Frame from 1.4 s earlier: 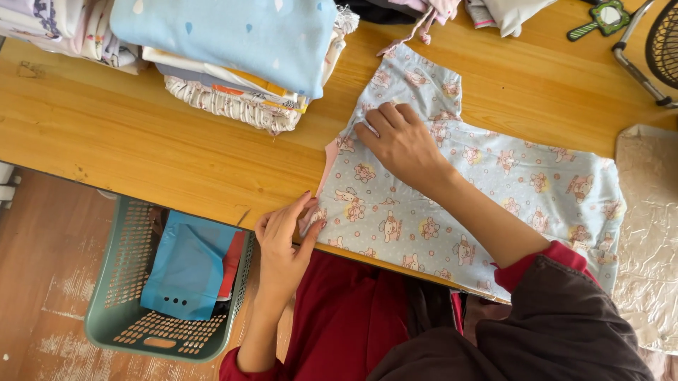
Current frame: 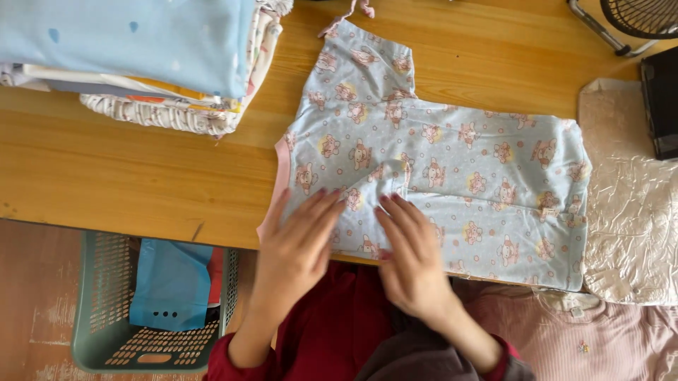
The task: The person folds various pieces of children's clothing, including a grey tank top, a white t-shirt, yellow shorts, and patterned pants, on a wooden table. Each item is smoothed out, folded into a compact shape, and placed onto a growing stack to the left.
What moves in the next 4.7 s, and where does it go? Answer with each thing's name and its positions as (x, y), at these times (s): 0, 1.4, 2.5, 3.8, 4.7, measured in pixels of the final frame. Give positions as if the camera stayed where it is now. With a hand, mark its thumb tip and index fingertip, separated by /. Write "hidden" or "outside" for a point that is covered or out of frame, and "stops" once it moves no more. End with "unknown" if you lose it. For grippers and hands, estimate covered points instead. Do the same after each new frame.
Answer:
light blue cartoon-print t-shirt with pink collar: (434, 185) (426, 180) (454, 216) (450, 211) (440, 216)
left hand: (322, 233)/(337, 200) (349, 81)/(342, 65) (307, 211)/(330, 190) (317, 195)/(327, 168) (389, 241)/(385, 171)
right hand: (387, 250)/(378, 214) (561, 155)/(573, 149) (416, 211)/(424, 167) (374, 248)/(379, 240) (552, 211)/(599, 207)

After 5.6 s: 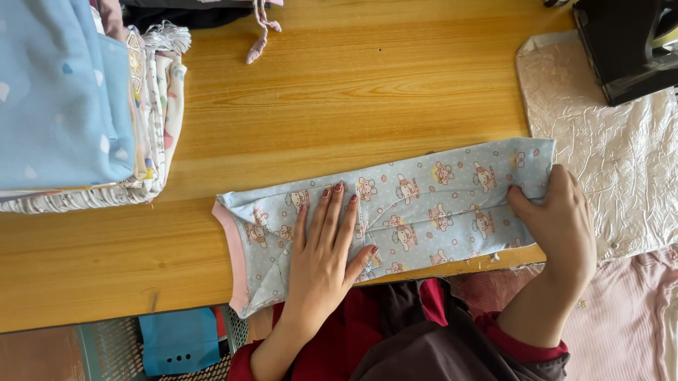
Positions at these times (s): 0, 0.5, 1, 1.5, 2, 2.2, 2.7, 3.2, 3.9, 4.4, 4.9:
light blue cartoon-print t-shirt with pink collar: (390, 217) (361, 224) (362, 225) (369, 224) (352, 224) (338, 228) (295, 247) (284, 240) (297, 262) (320, 234) (279, 247)
left hand: (374, 247)/(352, 198) (374, 246)/(351, 199) (374, 245)/(351, 198) (373, 246)/(352, 197) (411, 254)/(415, 208) (426, 263)/(421, 203) (260, 255)/(264, 230) (228, 254)/(192, 227) (234, 255)/(208, 229) (245, 255)/(265, 208) (237, 245)/(257, 204)
right hand: (512, 192)/(540, 187) (429, 213)/(457, 174) (407, 207)/(434, 162) (443, 196)/(455, 159) (474, 209)/(490, 204) (436, 240)/(447, 225) (322, 267)/(310, 223) (294, 255)/(295, 205) (298, 302)/(258, 283) (382, 199)/(357, 195) (376, 212)/(342, 206)

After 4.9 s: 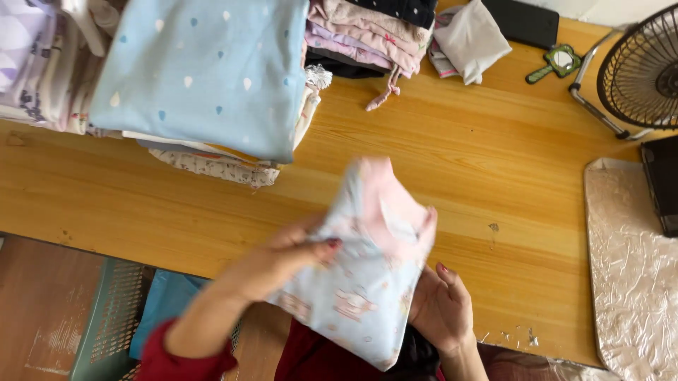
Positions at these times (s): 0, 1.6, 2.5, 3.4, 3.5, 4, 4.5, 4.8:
light blue cartoon-print t-shirt with pink collar: (360, 265) hidden hidden hidden hidden hidden (291, 71) (291, 71)
pink ribbed t-shirt: (551, 373) (551, 373) outside outside outside outside (521, 223) (501, 229)
right hand: (438, 265)/(406, 250) (471, 303)/(487, 270) outside outside outside outside (565, 220)/(604, 185) (542, 282)/(565, 246)

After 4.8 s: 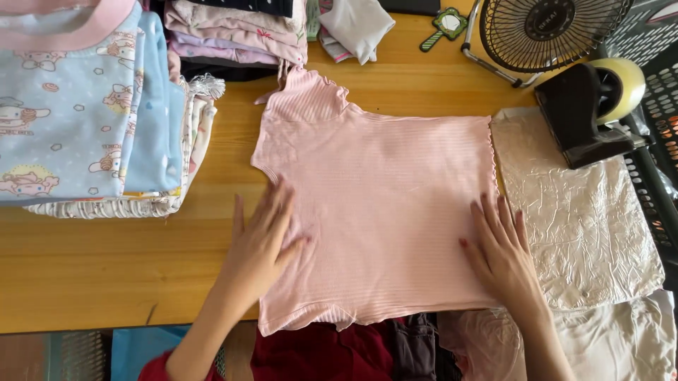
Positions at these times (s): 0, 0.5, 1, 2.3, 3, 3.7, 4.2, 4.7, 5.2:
pink ribbed t-shirt: (376, 212) (384, 209) (379, 197) (377, 196) (351, 196) (360, 195) (377, 201) stops
left hand: (309, 239)/(289, 188) (276, 313)/(288, 295) (275, 217)/(277, 208) (326, 288)/(305, 240) (306, 270)/(301, 243) (281, 272)/(282, 239) (324, 265)/(320, 231) (272, 166)/(262, 144) (287, 140)/(283, 131)
right hand: (464, 239)/(477, 200) (501, 303)/(499, 289) (503, 227)/(506, 215) (471, 242)/(485, 217) (300, 207)/(278, 194) (360, 260)/(344, 236) (461, 238)/(472, 212) (489, 184)/(486, 168) (481, 174)/(484, 171)

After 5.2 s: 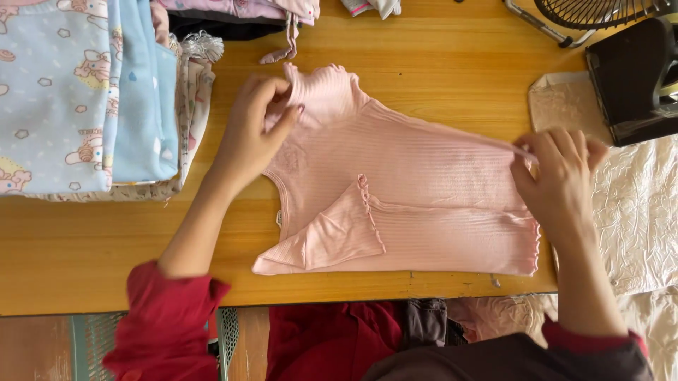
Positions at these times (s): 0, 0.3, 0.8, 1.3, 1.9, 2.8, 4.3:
pink ribbed t-shirt: (408, 190) (405, 215) (406, 212) (429, 210) (413, 236) (465, 210) hidden
left hand: (298, 114)/(293, 103) (280, 199)/(284, 180) (311, 256)/(315, 232) (314, 210)/(310, 199) (301, 255)/(312, 241) (408, 199)/(415, 201) unknown
right hand: (518, 155)/(523, 152) (526, 221)/(527, 214) (504, 182)/(508, 161) (354, 228)/(358, 199) (355, 337)/(332, 294) (523, 188)/(503, 172) (543, 222)/(551, 209)

